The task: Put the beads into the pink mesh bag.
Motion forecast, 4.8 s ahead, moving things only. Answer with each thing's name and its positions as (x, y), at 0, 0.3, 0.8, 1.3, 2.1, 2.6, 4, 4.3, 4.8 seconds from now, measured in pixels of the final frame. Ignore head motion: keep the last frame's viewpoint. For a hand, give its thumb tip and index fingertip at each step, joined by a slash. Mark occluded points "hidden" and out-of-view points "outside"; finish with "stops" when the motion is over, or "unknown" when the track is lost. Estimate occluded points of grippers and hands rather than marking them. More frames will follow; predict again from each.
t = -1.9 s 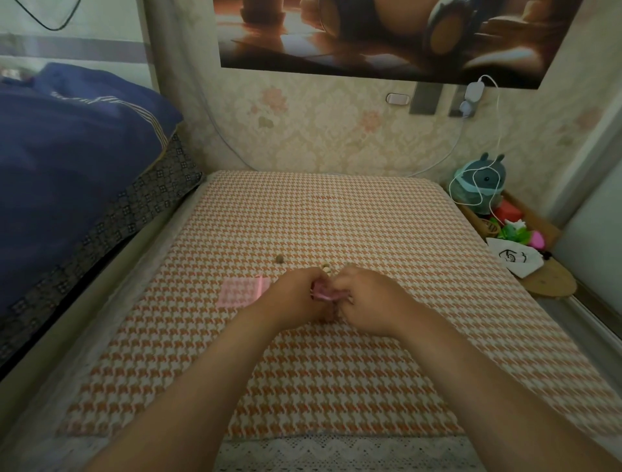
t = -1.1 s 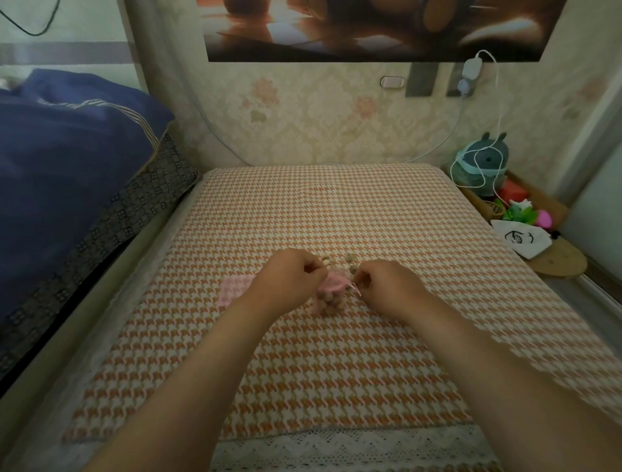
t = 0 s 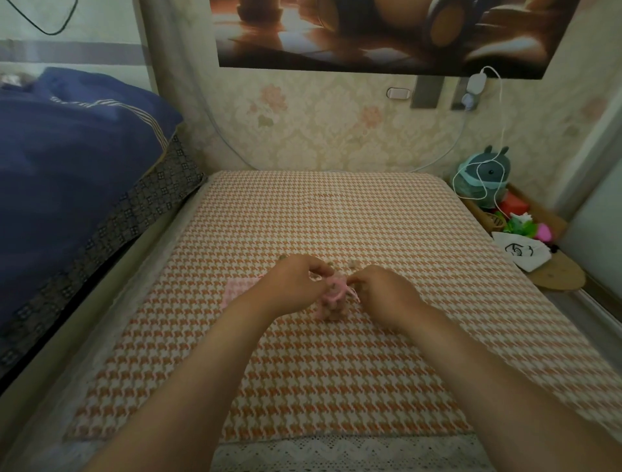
left hand: (335, 277)/(333, 269) (330, 278)/(333, 269) (328, 279)/(334, 270) (302, 263)/(315, 259) (313, 260)/(313, 254) (335, 277)/(334, 275) (301, 283)/(298, 295) (302, 280)/(313, 280) (328, 291)/(312, 263)
right hand: (357, 287)/(343, 280) (357, 284)/(351, 278) (331, 275)/(328, 271) (343, 284)/(338, 285) (346, 286)/(339, 286) (345, 286)/(337, 288) (355, 282)/(356, 295) (352, 286)/(355, 296) (327, 291)/(330, 287)

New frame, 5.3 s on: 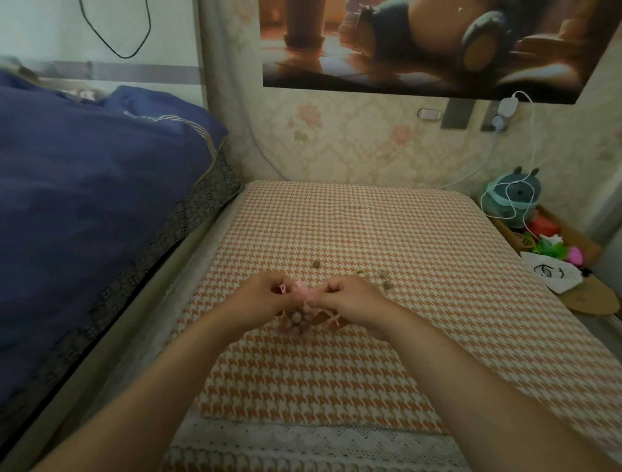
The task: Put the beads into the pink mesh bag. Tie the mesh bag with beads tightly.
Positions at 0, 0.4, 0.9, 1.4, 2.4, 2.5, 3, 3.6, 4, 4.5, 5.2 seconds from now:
pink mesh drawstring bag: (298, 311) (225, 346) (224, 345) (230, 328) stops
pink mesh drawstring bag: (277, 289) (277, 289) (277, 289) (278, 294) (349, 311) (352, 313) (354, 312) (349, 294) (346, 299) (350, 304) (342, 298)
left hand: (302, 297)/(297, 300) (240, 318)/(245, 313) (234, 307)/(246, 311) (257, 286)/(263, 269) (355, 287)/(364, 257) (356, 290)/(368, 279) (349, 293)/(351, 292) (335, 279)/(343, 279) (334, 286)/(344, 284) (340, 287)/(351, 284) (336, 282)/(344, 281)
right hand: (307, 301)/(309, 305) (249, 319)/(250, 328) (256, 312)/(252, 317) (299, 291)/(310, 306) (363, 291)/(359, 293) (365, 295)/(361, 296) (357, 300)/(359, 293) (374, 292)/(370, 293) (364, 295)/(369, 299) (343, 277)/(342, 272) (354, 285)/(347, 288)

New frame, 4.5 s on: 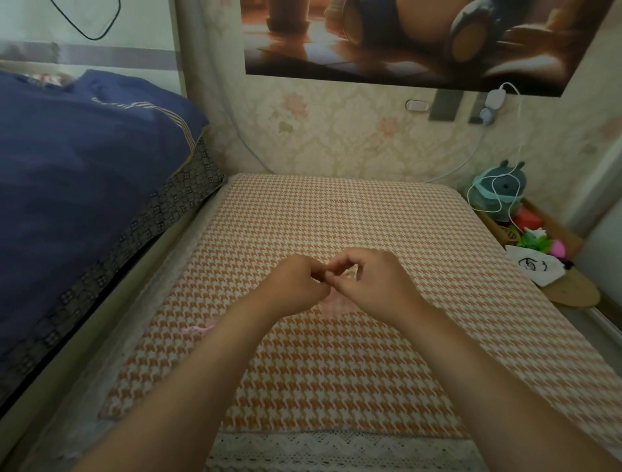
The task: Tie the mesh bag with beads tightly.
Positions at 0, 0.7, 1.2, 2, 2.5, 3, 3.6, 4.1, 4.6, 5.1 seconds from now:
pink mesh drawstring bag: (334, 303) (326, 297) (320, 301) (315, 304) (314, 297) (315, 289) (315, 288) (320, 293) (324, 299) (309, 301)
left hand: (324, 285)/(336, 282) (320, 280)/(329, 278) (317, 282)/(321, 287) (316, 286)/(323, 279) (316, 273)/(321, 270) (300, 267)/(307, 251) (319, 245)/(314, 240) (333, 270)/(328, 265) (302, 283)/(316, 284) (300, 284)/(308, 283)
right hand: (327, 274)/(326, 270) (338, 282)/(332, 286) (349, 291)/(340, 285) (312, 273)/(314, 271) (322, 281)/(311, 278) (325, 264)/(325, 281) (327, 267)/(319, 271) (336, 279)/(324, 280) (344, 277)/(324, 271) (343, 286)/(332, 276)

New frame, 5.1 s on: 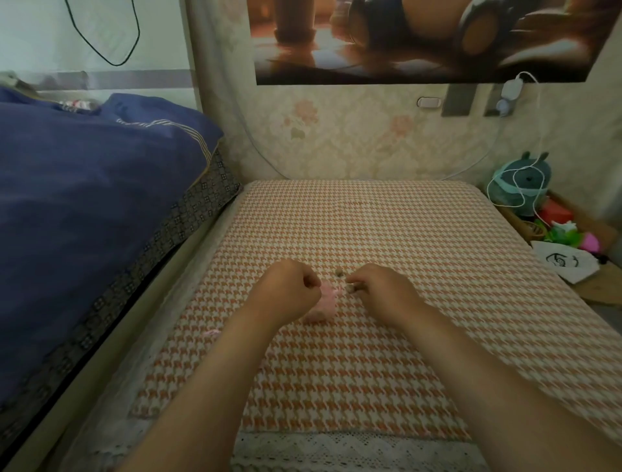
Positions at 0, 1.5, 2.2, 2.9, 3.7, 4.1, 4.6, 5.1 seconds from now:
pink mesh drawstring bag: (323, 304) (316, 298) (317, 300) (347, 301) (397, 302) (393, 299) (395, 303) (364, 292)
left hand: (314, 287)/(321, 285) (310, 280)/(317, 271) (314, 287)/(318, 273) (350, 285)/(352, 278) (360, 287)/(372, 286) (379, 254)/(375, 251) (396, 276)/(395, 272) (356, 270)/(360, 275)
right hand: (357, 288)/(345, 278) (347, 279)/(332, 264) (329, 260)/(329, 253) (355, 282)/(345, 285) (419, 281)/(406, 291) (409, 276)/(410, 291) (405, 283)/(398, 291) (396, 277)/(386, 270)

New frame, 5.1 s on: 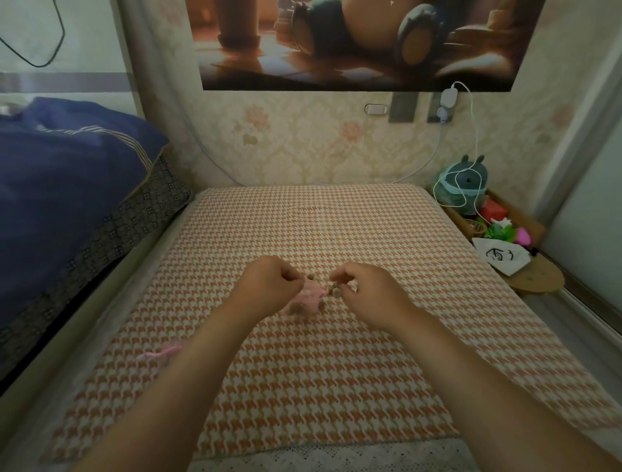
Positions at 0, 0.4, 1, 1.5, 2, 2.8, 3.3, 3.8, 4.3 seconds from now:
pink mesh drawstring bag: (307, 300) (296, 303) (291, 307) (293, 301) (296, 297) (290, 303) (315, 301) (323, 296) (325, 297)
left hand: (299, 278)/(303, 283) (292, 291)/(294, 280) (287, 283)/(293, 278) (284, 282)/(290, 273) (286, 278)/(294, 271) (284, 285)/(296, 278) (301, 272)/(315, 266) (303, 283)/(312, 270) (318, 264)/(316, 262)
right hand: (338, 282)/(329, 276) (317, 299)/(314, 297) (288, 283)/(287, 278) (313, 282)/(308, 275) (311, 290)/(305, 294) (285, 279)/(284, 276) (324, 283)/(325, 297) (330, 279)/(322, 280) (335, 279)/(325, 276)

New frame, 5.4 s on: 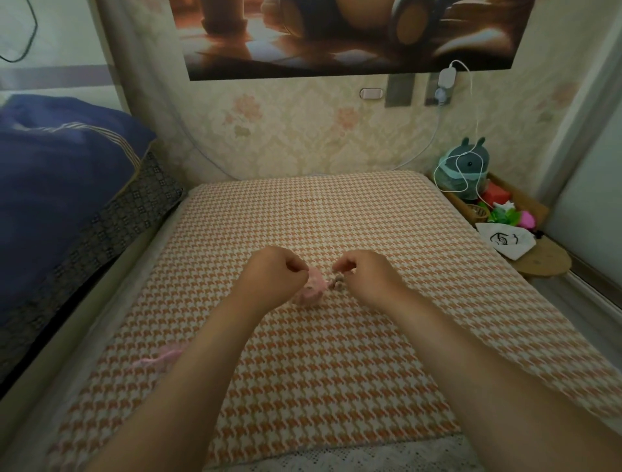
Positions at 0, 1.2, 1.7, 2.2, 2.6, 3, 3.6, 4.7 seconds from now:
pink mesh drawstring bag: (311, 289) (304, 292) (304, 291) (302, 289) (303, 290) (307, 292) (304, 289) (296, 293)
left hand: (301, 270)/(309, 271) (294, 270)/(306, 268) (278, 267)/(290, 255) (290, 275)/(294, 285) (307, 249)/(307, 251) (312, 270)/(310, 269) (289, 270)/(298, 266) (283, 278)/(291, 278)
right hand: (347, 268)/(334, 268) (302, 267)/(300, 268) (315, 265)/(303, 272) (312, 267)/(298, 276) (315, 267)/(307, 277) (319, 268)/(306, 267) (328, 268)/(315, 261) (283, 260)/(279, 256)

